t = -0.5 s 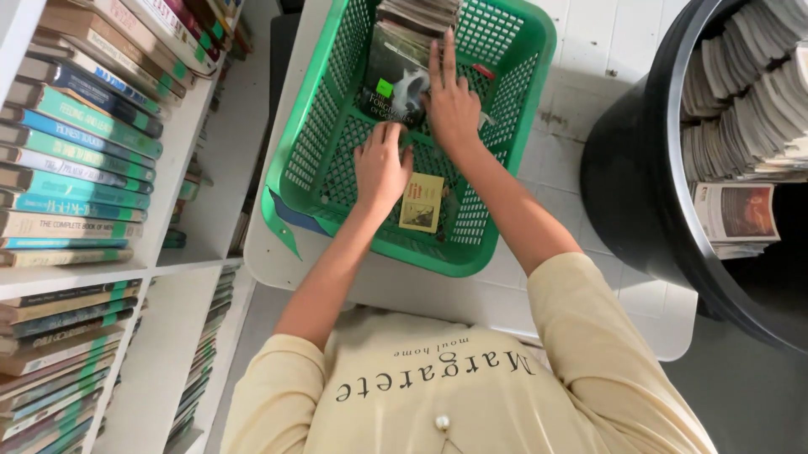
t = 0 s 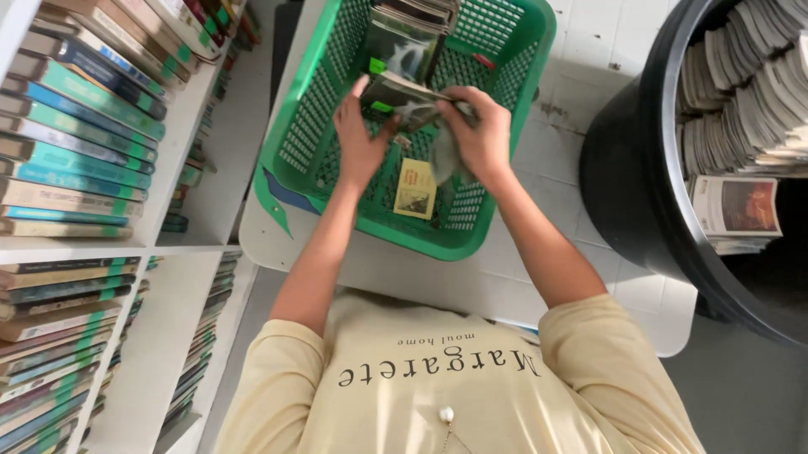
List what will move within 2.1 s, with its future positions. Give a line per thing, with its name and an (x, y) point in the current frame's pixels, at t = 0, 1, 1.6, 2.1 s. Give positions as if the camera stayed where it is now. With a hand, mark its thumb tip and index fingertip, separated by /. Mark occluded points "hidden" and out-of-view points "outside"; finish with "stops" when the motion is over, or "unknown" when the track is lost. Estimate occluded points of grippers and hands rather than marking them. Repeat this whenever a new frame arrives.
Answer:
dark booklet with green sticker: (404, 98) (520, 260) (520, 256) (509, 273)
small grey cloth: (446, 145) (568, 201) (590, 252) (609, 297)
left hand: (398, 124)/(366, 88) (502, 284)/(487, 243) (494, 280)/(493, 242) (524, 247)/(553, 233)
right hand: (443, 111)/(447, 99) (535, 204)/(541, 198) (517, 250)/(519, 240) (606, 275)/(619, 267)

